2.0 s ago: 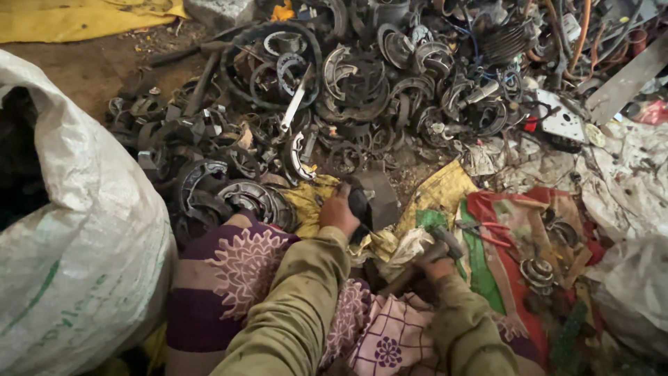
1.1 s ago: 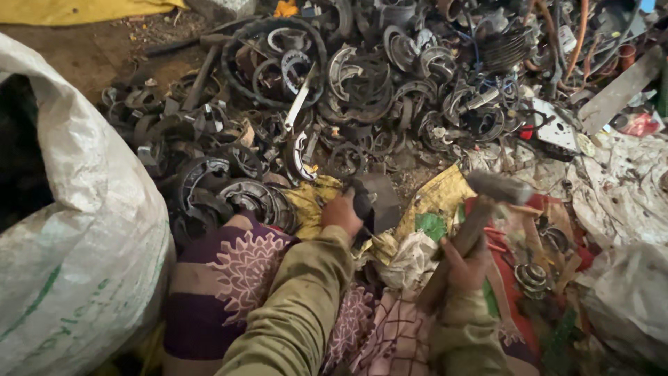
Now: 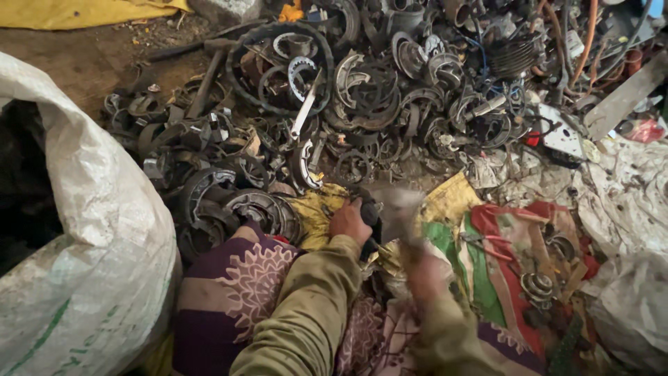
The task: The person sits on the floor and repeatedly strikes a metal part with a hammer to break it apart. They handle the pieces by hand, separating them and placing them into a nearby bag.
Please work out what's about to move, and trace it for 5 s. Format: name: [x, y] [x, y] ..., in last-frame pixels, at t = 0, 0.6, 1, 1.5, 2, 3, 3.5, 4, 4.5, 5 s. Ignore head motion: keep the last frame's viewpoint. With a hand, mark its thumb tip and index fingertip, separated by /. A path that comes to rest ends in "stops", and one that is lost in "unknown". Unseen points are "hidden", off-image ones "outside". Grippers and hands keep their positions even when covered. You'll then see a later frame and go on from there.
hammer with wooden handle: [405, 225] [520, 231] [451, 219] [402, 219] [500, 222] [395, 220] [395, 218] [526, 208] [412, 214] [394, 218]
right hand: [403, 247]/[416, 244] [436, 247]/[443, 242] [436, 247]/[451, 243] [397, 247]/[413, 246] [422, 239]/[434, 233] [391, 252]/[409, 248] [402, 245]/[417, 239] [458, 238]/[464, 234] [409, 245]/[424, 248] [391, 243]/[406, 247]

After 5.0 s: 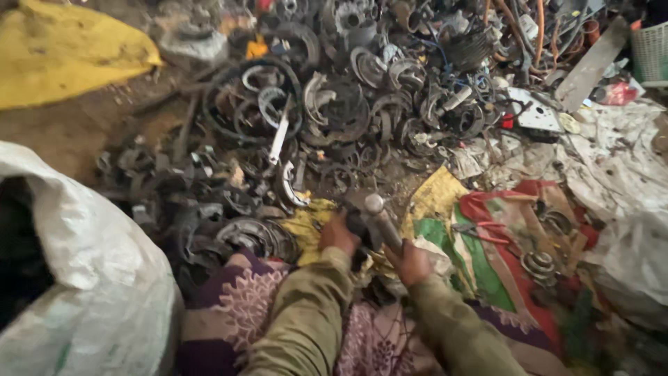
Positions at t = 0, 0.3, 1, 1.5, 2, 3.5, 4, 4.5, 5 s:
hammer with wooden handle: [383, 221] [434, 197] [430, 216] [374, 232] [429, 224] [376, 222] [456, 221] [420, 213] [380, 226]
right hand: [385, 247]/[401, 247] [420, 234]/[427, 240] [418, 246]/[421, 246] [378, 261]/[397, 257] [407, 250]/[414, 242] [383, 245]/[400, 243] [424, 247]/[423, 245] [414, 247]/[422, 251] [381, 255]/[396, 251]

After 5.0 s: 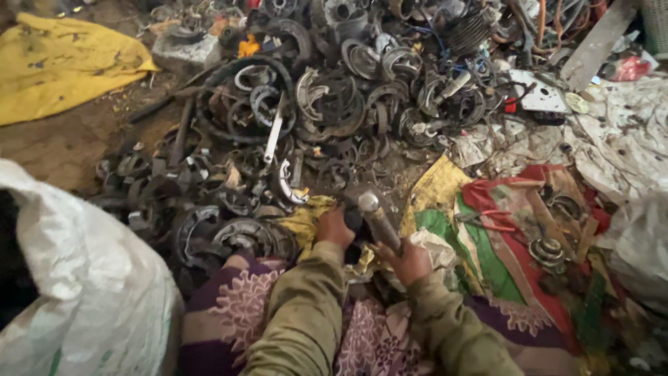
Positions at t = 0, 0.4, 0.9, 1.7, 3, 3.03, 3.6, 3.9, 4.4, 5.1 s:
hammer with wooden handle: [378, 219] [441, 217] [438, 201] [420, 206] [412, 202] [415, 201] [433, 226] [403, 231] stops
dark cloth rag: [353, 221] [353, 222] [347, 222] [347, 220] [352, 218] [352, 217] [340, 240] [363, 272] [353, 281] [387, 265]
small dark metal part: [345, 204] [345, 204] [342, 207] hidden [344, 201] [344, 199] [343, 212] [380, 242] [412, 293] [426, 187]
left hand: [345, 228]/[345, 205] [346, 226]/[346, 209] [345, 225]/[343, 211] [351, 217]/[344, 212] [345, 222]/[343, 208] [345, 221]/[343, 208] [340, 234]/[332, 206] [368, 280]/[362, 232] [350, 272]/[346, 245] [374, 268]/[376, 254]
right hand: [380, 248]/[395, 243] [408, 246]/[416, 241] [421, 236]/[426, 247] [406, 243]/[415, 234] [407, 230]/[418, 238] [411, 229]/[421, 235] [417, 247]/[435, 234] [394, 261]/[394, 245] [431, 271]/[442, 248] [412, 193]/[422, 174]

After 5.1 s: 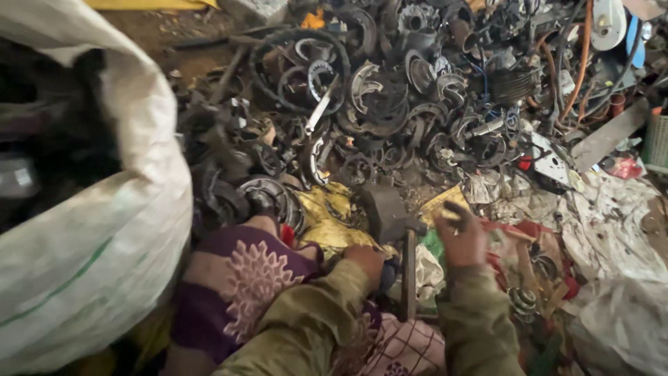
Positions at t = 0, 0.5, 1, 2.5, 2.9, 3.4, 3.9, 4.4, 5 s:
dark cloth rag: [386, 276] [392, 284] [395, 279] [379, 259] [398, 270] [394, 265] [394, 258] [394, 263] [395, 255]
curved metal brake part: hidden hidden hidden [475, 255] [453, 245] [426, 237] [420, 232] [419, 239] [412, 246]
left hand: [374, 275]/[378, 263] [382, 271]/[381, 269] [383, 269]/[386, 257] [382, 272]/[385, 220] [397, 269]/[399, 228] [398, 237]/[386, 210] [400, 262]/[399, 221] [390, 273]/[396, 230] [396, 271]/[401, 236]
right hand: [439, 217]/[450, 204] [423, 196]/[432, 181] [400, 174]/[402, 157] [460, 269]/[471, 251] [445, 261]/[455, 247] [419, 269]/[432, 243] [402, 278]/[411, 253] [403, 286]/[406, 256] [437, 280]/[470, 244]

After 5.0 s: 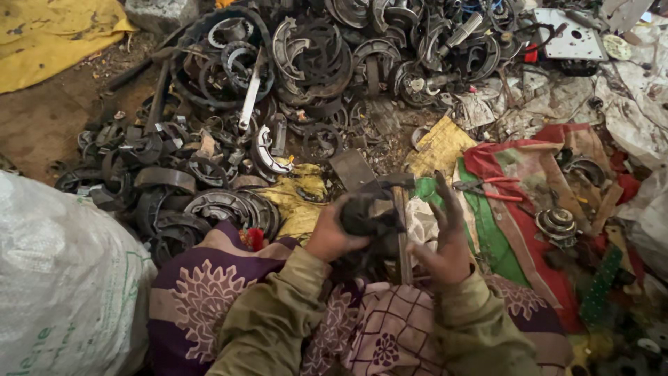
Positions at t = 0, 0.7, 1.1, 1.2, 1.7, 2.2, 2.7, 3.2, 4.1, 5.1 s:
hammer with wooden handle: [400, 214] [400, 214] [400, 214] [400, 214] [399, 210] [405, 213] [436, 153] [358, 195] [420, 169] [359, 194]
dark cloth rag: [365, 225] [360, 233] [325, 194] [331, 193] [336, 191] [338, 190] [344, 187] [342, 189] stops
curved metal brake part: [382, 209] [381, 225] [333, 184] [337, 183] [335, 177] [331, 174] [335, 171] [331, 173] stops
left hand: [369, 242]/[368, 202] [367, 243]/[360, 204] [331, 200]/[315, 177] [336, 200]/[318, 175] [338, 200]/[325, 178] [336, 201]/[327, 178] [339, 194]/[332, 177] [338, 194]/[333, 177] [340, 199]/[332, 180] [340, 204]/[331, 181]
right hand: [405, 244]/[437, 190] [378, 245]/[382, 226] [403, 223]/[409, 210] [410, 222]/[416, 210] [400, 231]/[412, 226] [402, 211]/[398, 208] [411, 203]/[434, 187] [366, 227]/[382, 223] [407, 205]/[413, 209] [370, 216]/[387, 209]

